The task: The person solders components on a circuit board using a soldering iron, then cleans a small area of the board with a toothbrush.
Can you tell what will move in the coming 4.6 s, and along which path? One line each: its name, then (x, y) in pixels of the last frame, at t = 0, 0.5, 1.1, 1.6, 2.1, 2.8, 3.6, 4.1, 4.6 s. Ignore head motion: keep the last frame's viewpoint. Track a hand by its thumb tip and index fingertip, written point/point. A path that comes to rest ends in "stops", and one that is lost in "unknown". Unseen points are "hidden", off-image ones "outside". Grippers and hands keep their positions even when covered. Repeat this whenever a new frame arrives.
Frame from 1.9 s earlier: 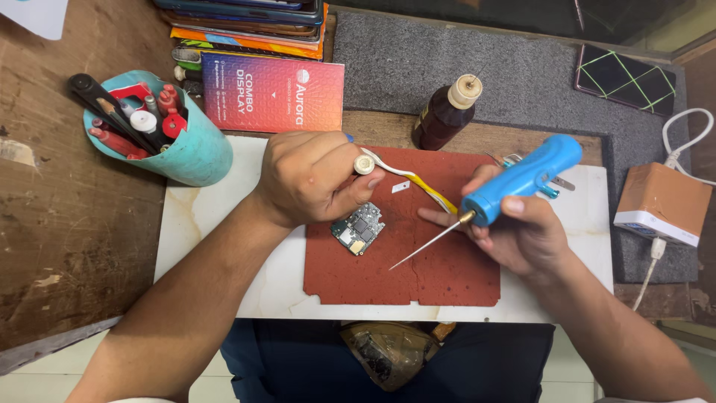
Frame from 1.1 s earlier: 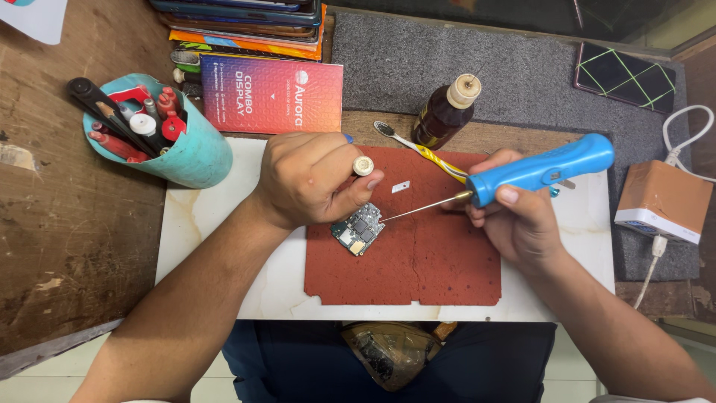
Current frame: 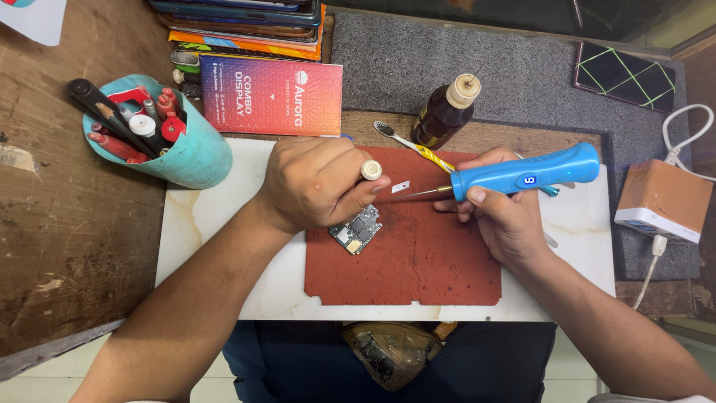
slim tool with cream cap: (369, 172) (378, 180) (390, 186) (392, 182) stops
left hand: (388, 180)/(360, 173) (398, 191)/(368, 182) (406, 202)/(372, 190) (406, 198)/(374, 191) stops

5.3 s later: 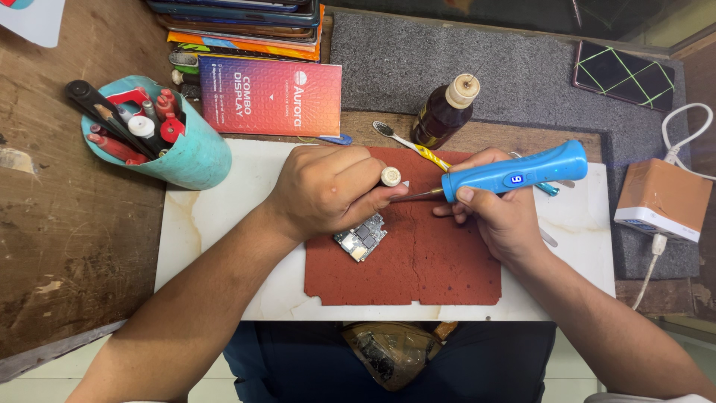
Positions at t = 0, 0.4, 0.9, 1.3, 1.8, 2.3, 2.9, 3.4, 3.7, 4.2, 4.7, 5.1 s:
blue soldering iron: (502, 177) (502, 177) (501, 178) (500, 178) (499, 180) (497, 181) (496, 186) stops
slim tool with cream cap: (389, 178) (389, 178) (390, 178) (389, 178) (389, 178) (388, 177) (387, 175) (384, 173) (380, 168) stops
left hand: (405, 192)/(369, 186) (405, 193)/(370, 187) (404, 193)/(371, 187) (405, 193)/(372, 186) (404, 193)/(370, 186) (404, 192)/(368, 186) (402, 188)/(369, 183) (401, 186)/(370, 178) (397, 178)/(363, 177) stops
right hand: (461, 190)/(460, 175) (458, 189)/(458, 176) (458, 191)/(457, 176) (457, 191)/(457, 177) (455, 193)/(456, 177) (454, 195)/(455, 176) (452, 201)/(455, 180) stops

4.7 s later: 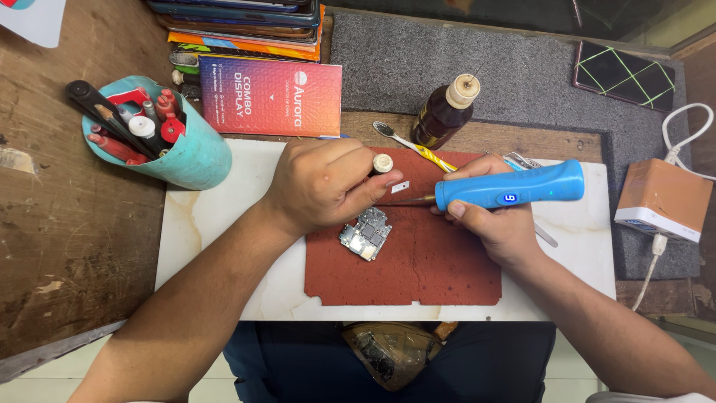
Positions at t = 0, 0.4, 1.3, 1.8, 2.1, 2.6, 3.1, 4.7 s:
blue soldering iron: (498, 190) (497, 188) (496, 183) (495, 180) (494, 172) (498, 172) (495, 175) (492, 173)
right hand: (452, 204)/(457, 183) (453, 202)/(456, 182) (451, 198)/(456, 177) (452, 196)/(454, 176) (451, 189)/(452, 170) (455, 187)/(456, 170) (451, 191)/(452, 170) (449, 189)/(449, 170)

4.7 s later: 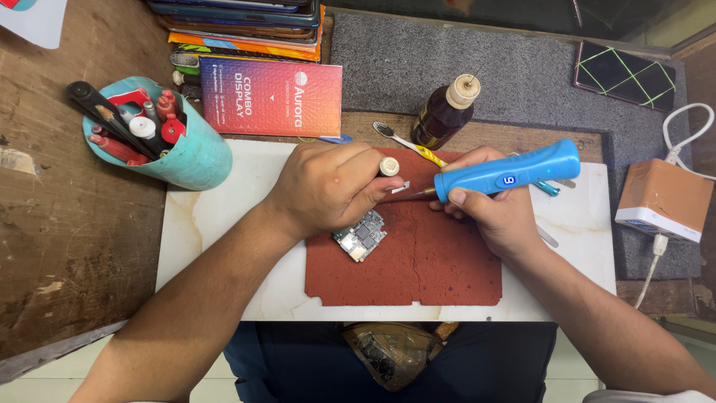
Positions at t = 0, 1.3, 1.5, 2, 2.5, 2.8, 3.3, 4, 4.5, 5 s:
blue soldering iron: (496, 176) (497, 177) (497, 178) (498, 198) (498, 189) (496, 181) stops
right hand: (453, 191)/(453, 173) (453, 192)/(455, 173) (452, 193)/(454, 172) (453, 211)/(457, 189) (451, 203)/(456, 182) (451, 195)/(454, 176) stops

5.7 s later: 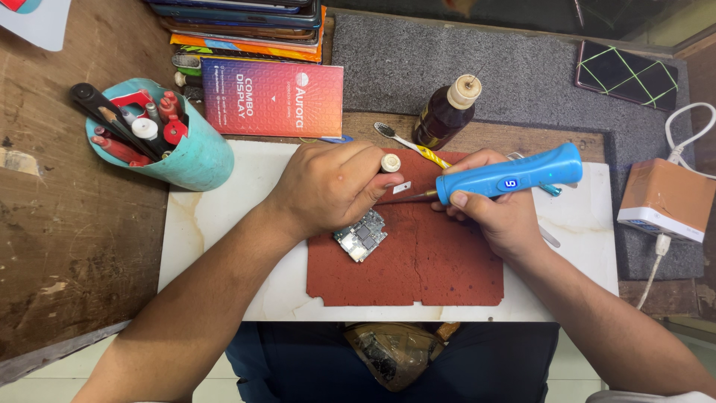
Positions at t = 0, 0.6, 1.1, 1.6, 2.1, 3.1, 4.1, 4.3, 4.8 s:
blue soldering iron: (498, 179) (499, 179) (500, 178) (512, 175) (505, 171) (513, 164) stops
slim tool with cream cap: (389, 166) (389, 165) (389, 165) (373, 161) (373, 182) (380, 194) (384, 201) (384, 199) (384, 188)
left hand: (399, 182)/(367, 178) (400, 180)/(367, 176) (400, 181)/(368, 177) (390, 169)/(374, 170) (391, 188)/(376, 186) (405, 209)/(374, 194) (408, 217)/(372, 199) (408, 216)/(374, 198) (407, 204)/(377, 193)
right hand: (454, 193)/(454, 175) (455, 194)/(456, 176) (456, 194)/(457, 174) (469, 186)/(464, 168) (464, 196)/(459, 164) (482, 181)/(467, 166) (476, 189)/(470, 167) (478, 186)/(471, 166) (469, 189)/(468, 165)

